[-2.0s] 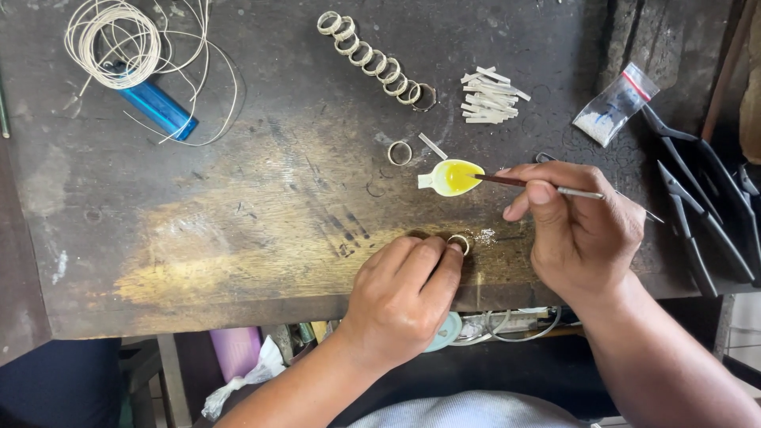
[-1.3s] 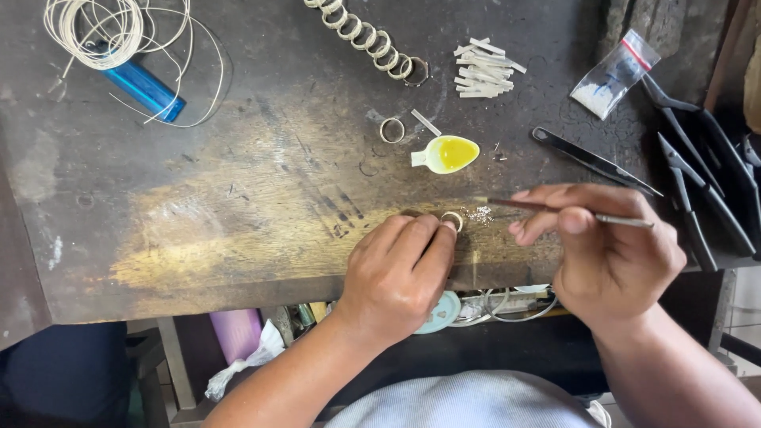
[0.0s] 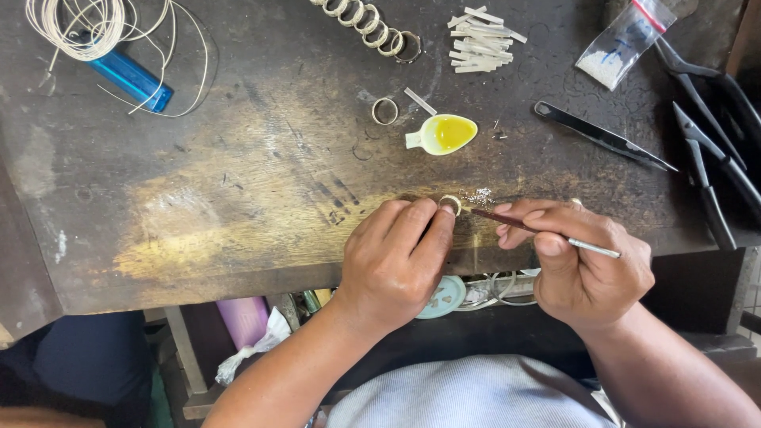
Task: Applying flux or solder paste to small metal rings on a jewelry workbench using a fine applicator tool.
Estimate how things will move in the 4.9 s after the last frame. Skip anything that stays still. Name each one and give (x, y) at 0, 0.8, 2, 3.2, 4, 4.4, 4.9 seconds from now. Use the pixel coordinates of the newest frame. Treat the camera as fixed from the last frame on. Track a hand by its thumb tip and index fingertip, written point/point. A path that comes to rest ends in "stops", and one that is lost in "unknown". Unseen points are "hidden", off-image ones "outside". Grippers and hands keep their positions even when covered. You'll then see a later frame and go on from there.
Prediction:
thin brown applicator brush: (540, 232) (602, 183) (570, 186) (547, 202) stops
left hand: (440, 218)/(447, 211) (446, 210)/(449, 212) (449, 216)/(456, 217) (446, 224)/(452, 225) stops
right hand: (553, 238)/(523, 223) (623, 171)/(590, 174) (569, 174)/(558, 179) (562, 203)/(547, 195) (568, 204)/(552, 196) (563, 203)/(548, 201) (562, 198)/(550, 200)

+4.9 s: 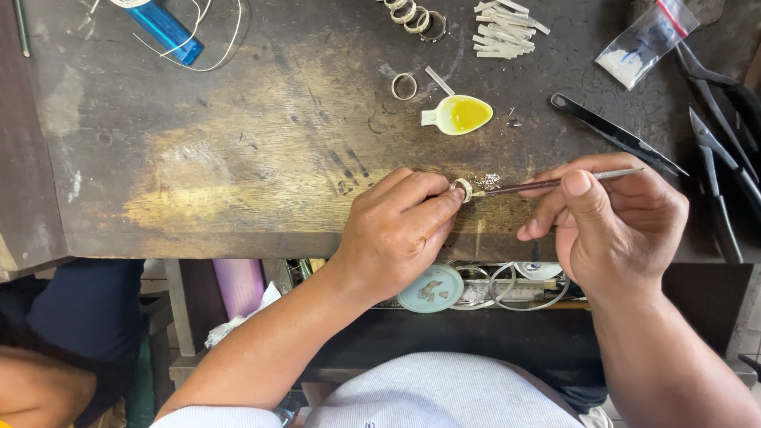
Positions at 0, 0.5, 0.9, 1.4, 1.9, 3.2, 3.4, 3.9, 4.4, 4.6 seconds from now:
thin brown applicator brush: (556, 182) (559, 183) (557, 189) (557, 188) (559, 188) (578, 178) (589, 180) (558, 186) stops
right hand: (571, 175)/(558, 181) (576, 177)/(560, 183) (574, 184)/(559, 183) (573, 184)/(562, 180) (574, 181)/(564, 183) (578, 160)/(570, 175) (593, 162)/(588, 176) (568, 185)/(557, 178) stops

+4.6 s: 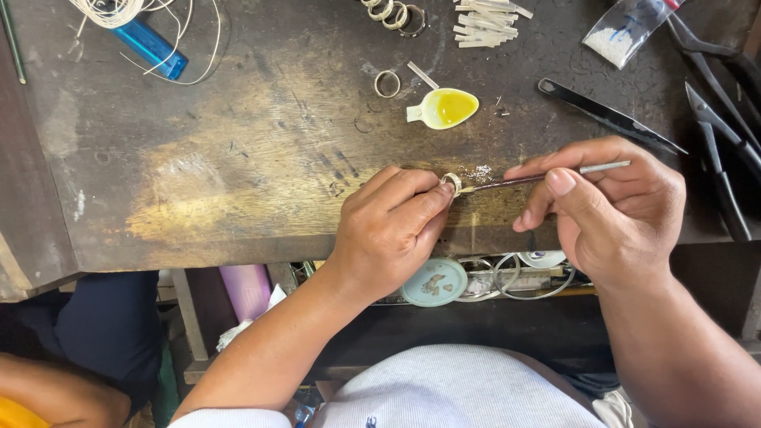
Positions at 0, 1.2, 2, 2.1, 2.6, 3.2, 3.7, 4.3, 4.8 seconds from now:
right hand: (550, 175)/(543, 168) (553, 176)/(546, 168) (557, 173)/(552, 169) (556, 173)/(551, 169) (555, 172)/(549, 169) (561, 165)/(551, 170) stops

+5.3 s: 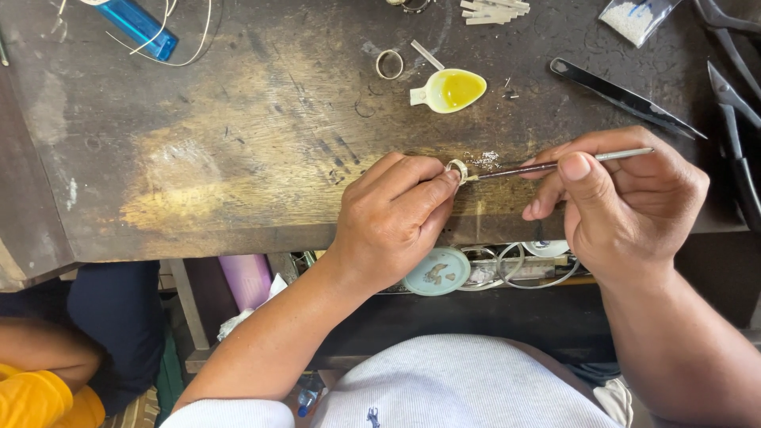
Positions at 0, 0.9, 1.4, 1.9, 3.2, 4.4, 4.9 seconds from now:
thin brown applicator brush: (559, 164) (566, 157) (598, 158) (579, 197) (572, 178) hidden hidden
small silver ring: (457, 171) (454, 170) (464, 203) (445, 336) (386, 204) (399, 224) (399, 227)
left hand: (454, 175)/(454, 185) (452, 174)/(453, 185) (462, 214)/(466, 212) (445, 346)/(441, 351) (376, 219)/(378, 209) (391, 228)/(388, 214) (391, 232)/(391, 217)
right hand: (568, 155)/(559, 164) (586, 148)/(568, 151) (646, 143)/(612, 150) (606, 183)/(594, 194) (594, 162)/(579, 177) unknown

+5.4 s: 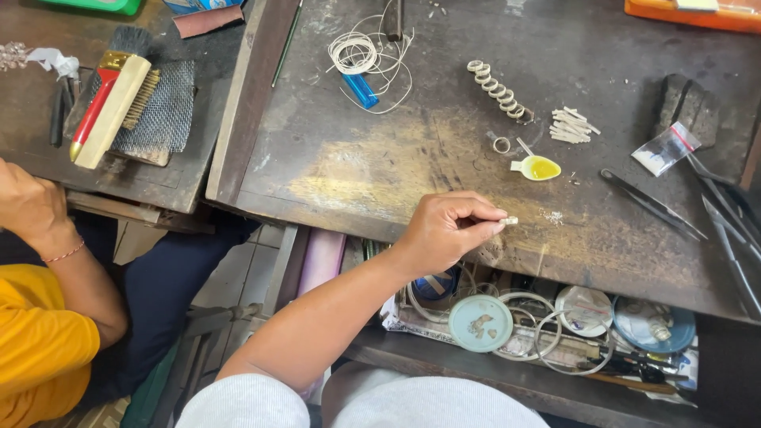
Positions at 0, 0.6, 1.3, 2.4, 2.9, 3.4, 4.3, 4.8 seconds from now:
thin brown applicator brush: hidden (631, 216) (619, 211) (616, 214) (617, 219) (622, 214) (631, 124) (637, 69)
small silver ring: (509, 221) (513, 217) (515, 214) (514, 222) (512, 216) (506, 221) (505, 206) (507, 213)
left hand: (500, 226)/(507, 211) (506, 224)/(511, 217) (508, 224)/(511, 218) (508, 225)/(512, 224) (507, 219)/(509, 214) (497, 219)/(506, 210) (500, 204)/(505, 196) (501, 212)/(510, 202)
right hand: outside/(727, 281) (665, 194)/(608, 201) (646, 190)/(595, 205) (638, 203)/(608, 237) (637, 211)/(596, 217) (639, 206)/(597, 211) (665, 33)/outside (626, 44)/(627, 44)

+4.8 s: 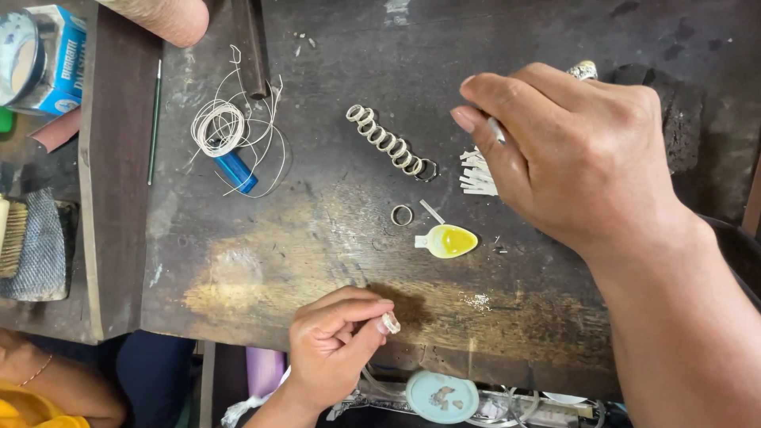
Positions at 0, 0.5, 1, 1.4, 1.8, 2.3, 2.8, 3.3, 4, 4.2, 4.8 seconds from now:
thin brown applicator brush: (497, 132) (455, 127) (449, 155) (445, 161) (448, 166) (445, 165) (445, 164) (448, 165) (445, 165) stops
small silver ring: (390, 322) (382, 328) (372, 330) (374, 331) (373, 332) (373, 332) (374, 332) (375, 333) (368, 334) (360, 338) (350, 335)
left hand: (385, 319)/(390, 309) (378, 319)/(383, 312) (370, 318)/(375, 313) (372, 319)/(374, 313) (372, 319)/(374, 314) (372, 319)/(373, 317) (370, 322)/(375, 315) (373, 319)/(374, 315) (367, 322)/(369, 319) (362, 326)/(361, 322) (353, 320)/(351, 319)
right hand: (470, 100)/(475, 96) (434, 122)/(430, 136) (456, 155)/(427, 147) (459, 164)/(434, 154) (442, 176)/(433, 155) (445, 171)/(434, 159) (448, 167)/(434, 157) (450, 167)/(437, 156) (442, 163)/(425, 156) (434, 163)/(424, 156) (425, 163)/(418, 157)

